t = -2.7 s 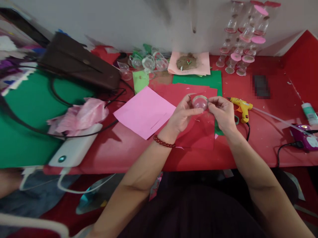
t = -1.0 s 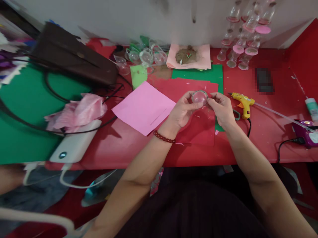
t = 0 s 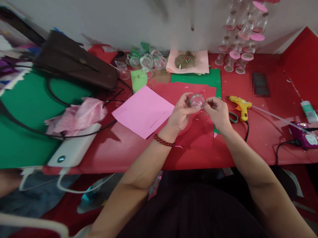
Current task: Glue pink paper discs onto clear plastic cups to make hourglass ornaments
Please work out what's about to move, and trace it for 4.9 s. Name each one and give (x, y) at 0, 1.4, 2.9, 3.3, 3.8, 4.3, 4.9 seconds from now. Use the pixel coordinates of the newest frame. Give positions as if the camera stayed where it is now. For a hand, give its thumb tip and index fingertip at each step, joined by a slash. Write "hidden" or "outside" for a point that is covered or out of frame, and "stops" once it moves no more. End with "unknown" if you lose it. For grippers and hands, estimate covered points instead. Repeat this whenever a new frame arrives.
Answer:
left hand: (202, 109)/(193, 95) (197, 98)/(191, 95) (193, 98)/(193, 94) (190, 96)/(193, 93) (196, 100)/(191, 89) (200, 100)/(194, 102) (199, 103)/(193, 95)
right hand: (204, 105)/(205, 106) (200, 104)/(203, 106) (207, 95)/(204, 101) (199, 105)/(196, 101) (204, 101)/(199, 101) (206, 98)/(205, 103) (207, 102)/(200, 103)

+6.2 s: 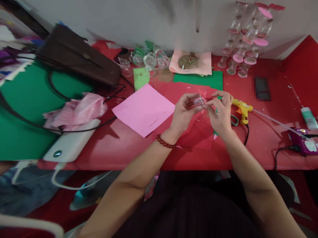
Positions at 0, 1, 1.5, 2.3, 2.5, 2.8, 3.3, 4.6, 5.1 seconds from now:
left hand: (203, 108)/(197, 98) (203, 107)/(197, 97) (202, 107)/(196, 97) (202, 106)/(197, 96) (205, 109)/(201, 96) (206, 110)/(202, 99) (207, 112)/(204, 101) (204, 109)/(195, 97) (199, 106)/(191, 95)
right hand: (205, 103)/(203, 106) (205, 104)/(203, 106) (204, 105)/(200, 108) (202, 104)/(202, 106) (205, 104)/(204, 108) (209, 105)/(206, 107) (211, 105)/(209, 107) (206, 104)/(202, 108) (220, 97)/(215, 107)

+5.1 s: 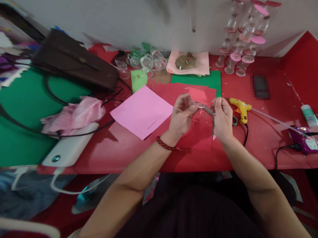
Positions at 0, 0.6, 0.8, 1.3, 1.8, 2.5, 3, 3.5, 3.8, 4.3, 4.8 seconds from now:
clear plastic cup with red paper piece: (196, 102) (200, 105) (199, 105) (197, 101) (196, 100) (198, 103) (197, 100) (190, 96) (193, 96) (198, 100) (196, 102)
left hand: (197, 107)/(189, 96) (204, 112)/(196, 99) (203, 112)/(196, 98) (197, 107)/(193, 94) (196, 105)/(192, 95) (201, 109)/(196, 97) (196, 106)/(194, 94) (186, 98)/(185, 91) (191, 100)/(187, 91) (195, 103)/(193, 95) (193, 101)/(191, 99)
right hand: (218, 97)/(214, 107) (200, 107)/(205, 111) (201, 108)/(206, 114) (196, 102)/(204, 114) (196, 103)/(203, 114) (198, 103)/(203, 108) (200, 101)/(204, 114) (199, 105)/(202, 113) (199, 104)/(200, 108) (202, 102)/(206, 111) (201, 105)/(207, 112)

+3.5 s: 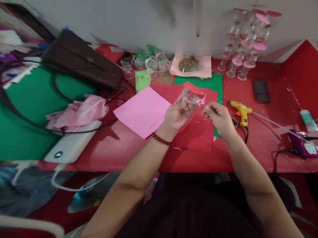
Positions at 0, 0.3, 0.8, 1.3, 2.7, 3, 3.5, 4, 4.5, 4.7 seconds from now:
clear plastic cup with red paper piece: (192, 97) (195, 98) (200, 101) (197, 103) (207, 105) (206, 108) (203, 112) (203, 113) (202, 113) (202, 116)
left hand: (188, 99)/(187, 93) (193, 102)/(189, 93) (197, 104)/(195, 97) (195, 102)/(193, 100) (206, 112)/(205, 102) (202, 115)/(202, 110) (198, 110)/(198, 113) (201, 111)/(198, 115) (202, 111)/(198, 115) (200, 111)/(197, 115)
right hand: (201, 107)/(204, 114) (201, 105)/(201, 109) (204, 103)/(207, 113) (203, 106)/(209, 113) (205, 107)/(209, 99) (207, 113)/(207, 99) (206, 115)/(204, 113) stops

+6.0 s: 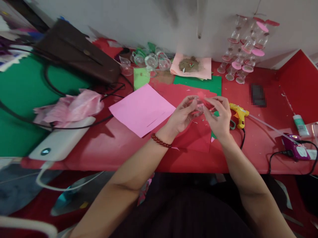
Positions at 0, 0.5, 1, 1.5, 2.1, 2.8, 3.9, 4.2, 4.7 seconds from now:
clear plastic cup with red paper piece: (200, 106) (196, 106) (195, 109) (193, 107) (195, 111) (199, 113) (198, 113) (197, 114) (195, 112)
left hand: (197, 102)/(196, 102) (198, 100)/(192, 106) (196, 97)/(196, 106) (191, 93)/(198, 101) (195, 93)/(199, 112) (200, 102)/(200, 112) (198, 101)/(199, 113) (197, 100)/(199, 113) (196, 100)/(197, 115)
right hand: (204, 107)/(202, 99) (201, 113)/(195, 111) (201, 109)/(205, 104) (196, 116)/(191, 107) (199, 108)/(200, 107) (200, 107)/(205, 116) (199, 108)/(204, 116) (200, 109)/(203, 117) (202, 111)/(201, 117)

